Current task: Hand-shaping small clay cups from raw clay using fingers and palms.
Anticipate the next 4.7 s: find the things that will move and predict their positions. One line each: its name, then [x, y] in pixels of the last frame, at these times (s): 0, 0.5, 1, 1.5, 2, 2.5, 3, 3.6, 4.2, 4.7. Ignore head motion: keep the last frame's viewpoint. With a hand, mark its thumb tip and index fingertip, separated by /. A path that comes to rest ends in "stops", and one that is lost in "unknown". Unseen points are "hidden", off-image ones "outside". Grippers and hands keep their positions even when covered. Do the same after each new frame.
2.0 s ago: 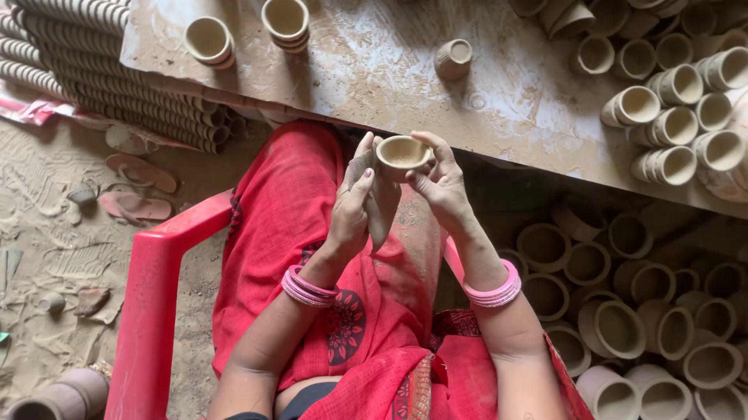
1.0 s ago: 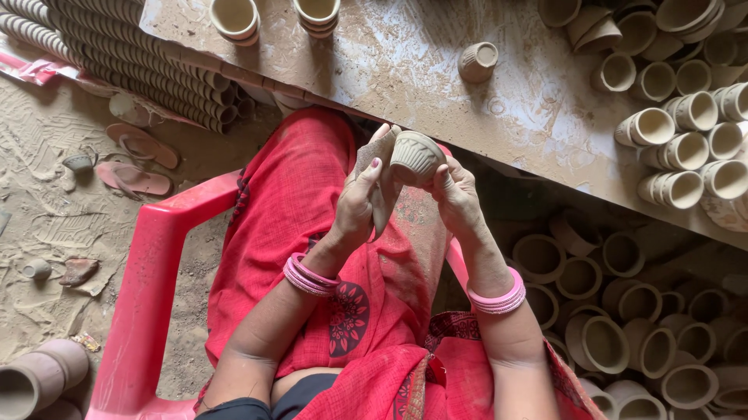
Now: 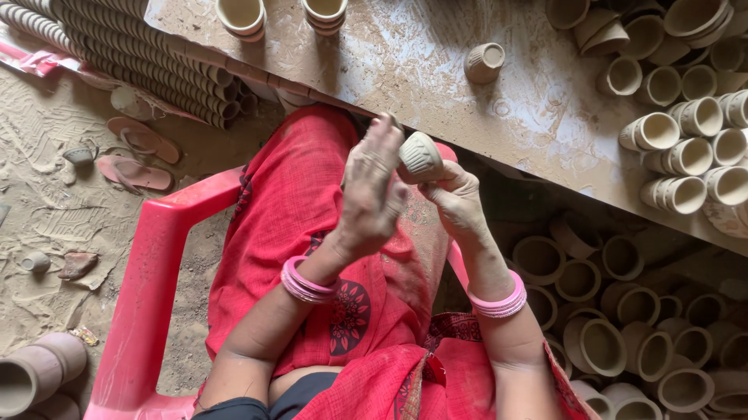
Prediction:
gray sandpaper sheet: [373, 178] [359, 180] [372, 175] hidden hidden hidden hidden hidden [374, 151] [379, 150]
left hand: [403, 181]/[392, 129] [426, 196]/[425, 149] [444, 188]/[452, 141] [407, 127]/[405, 82] [401, 159]/[394, 102] [431, 190]/[424, 143] [422, 181]/[410, 136] [370, 156]/[384, 113] [408, 171]/[414, 138] [373, 149]/[384, 121]
right hand: [421, 186]/[421, 168] [404, 187]/[402, 175] [432, 163]/[437, 151] [405, 189]/[399, 175] [427, 181]/[422, 163] [427, 172]/[426, 155] [429, 173]/[427, 161] [438, 178]/[435, 151] [428, 177]/[424, 164] [428, 180]/[425, 163]

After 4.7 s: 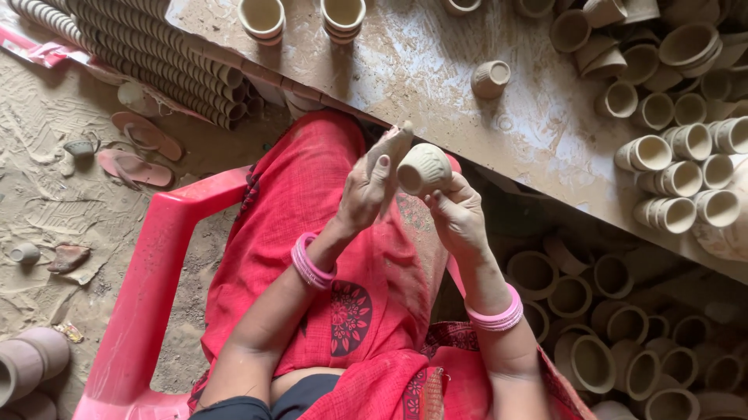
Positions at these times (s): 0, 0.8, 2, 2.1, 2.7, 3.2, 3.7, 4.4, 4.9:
small patterned clay cup: [424, 169] [431, 167] [439, 164] [438, 165] [428, 168] [432, 165] [420, 168] [438, 164] [444, 159]
gray sandpaper sheet: [390, 160] hidden [388, 173] [383, 163] [384, 161] [385, 159] [365, 143] [377, 174] [384, 181]
left hand: [386, 157]/[397, 132] [406, 190]/[404, 145] [428, 196]/[428, 162] [421, 181]/[423, 147] [414, 173]/[412, 137] [418, 181]/[418, 147] [370, 156]/[372, 122] [424, 189]/[428, 155] [431, 195]/[436, 164]
right hand: [436, 191]/[433, 175] [436, 188]/[436, 167] [442, 177]/[436, 159] [439, 177]/[434, 158] [430, 184]/[424, 169] [432, 178]/[428, 164] [436, 185]/[425, 168] [442, 180]/[432, 163] [453, 176]/[442, 158]

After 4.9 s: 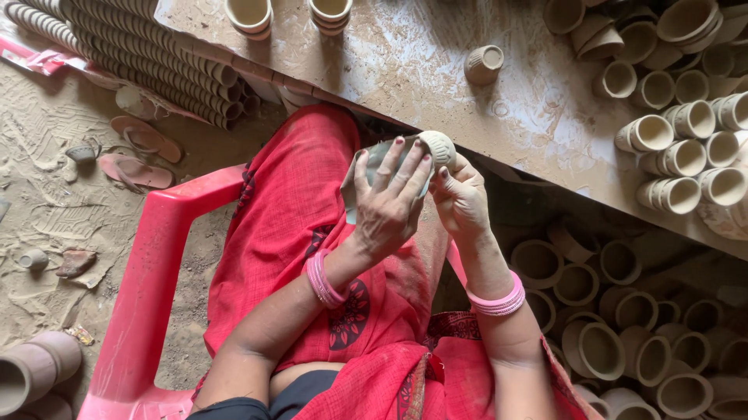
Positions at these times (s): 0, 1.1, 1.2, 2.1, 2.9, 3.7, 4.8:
small patterned clay cup: [436, 152] [415, 161] [420, 160] [412, 163] hidden hidden hidden
gray sandpaper sheet: [375, 175] [387, 139] [378, 134] [374, 156] [359, 172] [374, 178] [369, 160]
left hand: [424, 188]/[427, 156] [385, 144]/[389, 121] [369, 145]/[375, 121] [368, 150]/[388, 135] [414, 193]/[413, 151] [423, 206]/[429, 171] [412, 185]/[412, 145]
right hand: [445, 168]/[434, 151] [433, 176]/[418, 154] [440, 176]/[424, 152] [419, 186]/[418, 168] [411, 192]/[409, 170] [419, 183]/[413, 165] [416, 189]/[409, 163]

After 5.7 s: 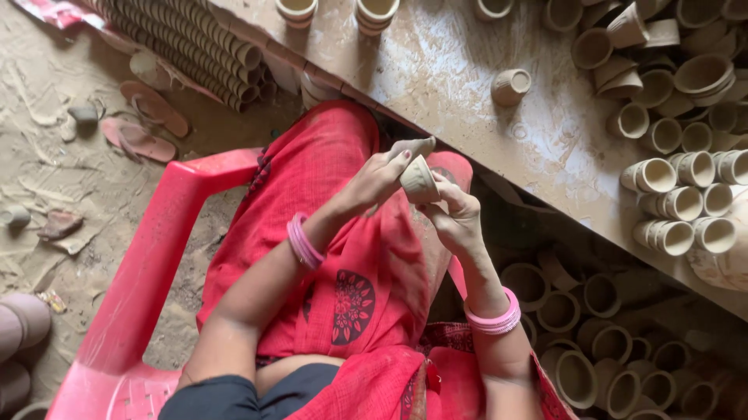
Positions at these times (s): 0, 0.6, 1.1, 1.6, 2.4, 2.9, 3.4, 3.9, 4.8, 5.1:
small patterned clay cup: [420, 180] [425, 175] [418, 179] [410, 183] [416, 175] [422, 172] [410, 178] [399, 185] [471, 175] [474, 181]
gray sandpaper sheet: [407, 154] [397, 173] [400, 194] [403, 213] [396, 168] [397, 185] [397, 201] [385, 146] [407, 189] [412, 157]
left hand: [406, 152]/[426, 143] [393, 153]/[420, 147] [410, 171]/[416, 136] [394, 160]/[420, 166] [388, 158]/[412, 139] [417, 173]/[415, 135] [393, 154]/[418, 158] [379, 142]/[396, 125] [388, 178]/[412, 171] [402, 180]/[417, 140]
right hand: [419, 205]/[417, 186] [422, 199]/[426, 174] [408, 203]/[408, 187] [408, 214]/[414, 175] [414, 202]/[417, 172] [415, 198]/[417, 173] [413, 203]/[407, 177] [409, 204]/[406, 179] [501, 154]/[462, 160] [498, 155]/[456, 171]

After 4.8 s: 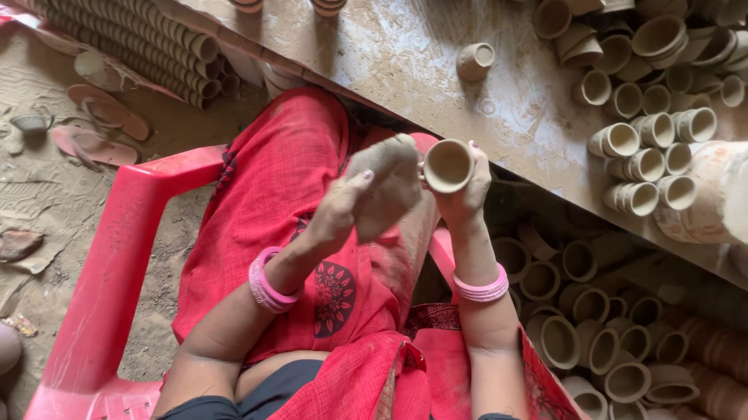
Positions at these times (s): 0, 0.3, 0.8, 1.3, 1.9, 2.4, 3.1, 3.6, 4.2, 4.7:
small patterned clay cup: [449, 166] [452, 172] [434, 195] [423, 181] [423, 178] [421, 175] [403, 180] [436, 174] [498, 147] [490, 162]
gray sandpaper sheet: [385, 186] [382, 153] [410, 205] [394, 226] [402, 225] [410, 214] [415, 175] [418, 148] [350, 137] [369, 150]
left hand: [364, 175]/[388, 166] [375, 177]/[386, 135] [410, 216]/[430, 213] [407, 201]/[421, 182] [407, 204]/[424, 186] [420, 202]/[431, 199] [406, 199]/[417, 200] [402, 165]/[427, 151] [344, 127]/[353, 96] [355, 135]/[385, 116]
right hand: [477, 143]/[438, 152] [473, 144]/[433, 164] [456, 185]/[432, 166] [433, 171]/[417, 156] [439, 167]/[418, 150] [441, 165]/[413, 152] [420, 157]/[393, 173] [462, 148]/[427, 165] [482, 152]/[515, 134] [410, 174]/[407, 157]

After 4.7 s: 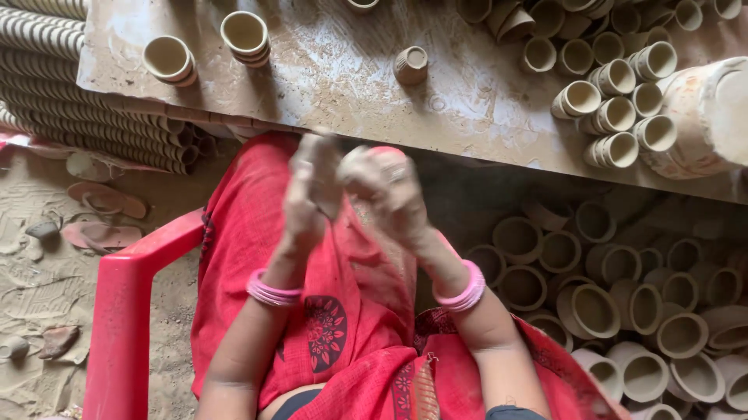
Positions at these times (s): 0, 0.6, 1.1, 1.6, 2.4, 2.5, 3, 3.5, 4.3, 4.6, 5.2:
small patterned clay cup: [442, 155] [436, 175] hidden hidden hidden hidden hidden hidden [431, 172] [419, 167] [382, 175]
gray sandpaper sheet: [321, 173] [317, 175] [390, 180] [375, 191] [355, 208] [353, 210] [351, 204] [348, 197] [351, 198] [352, 195] [357, 201]
left hand: [304, 162]/[328, 138] [297, 166]/[316, 137] [418, 228]/[430, 187] [395, 209]/[385, 175] [371, 186]/[376, 160] [354, 165]/[358, 141] [397, 201]/[404, 177] [399, 189]/[403, 162] [335, 158]/[352, 145] [338, 158]/[354, 145] [338, 162]/[361, 142]
right hand: [367, 184]/[356, 171] [459, 140]/[413, 159] [436, 144]/[392, 149] [377, 188]/[368, 170] [356, 189]/[357, 191] [359, 179]/[362, 186] [375, 162]/[391, 156] [368, 187]/[364, 165] [456, 153]/[408, 165] [415, 170]/[414, 160] [380, 202]/[397, 149]

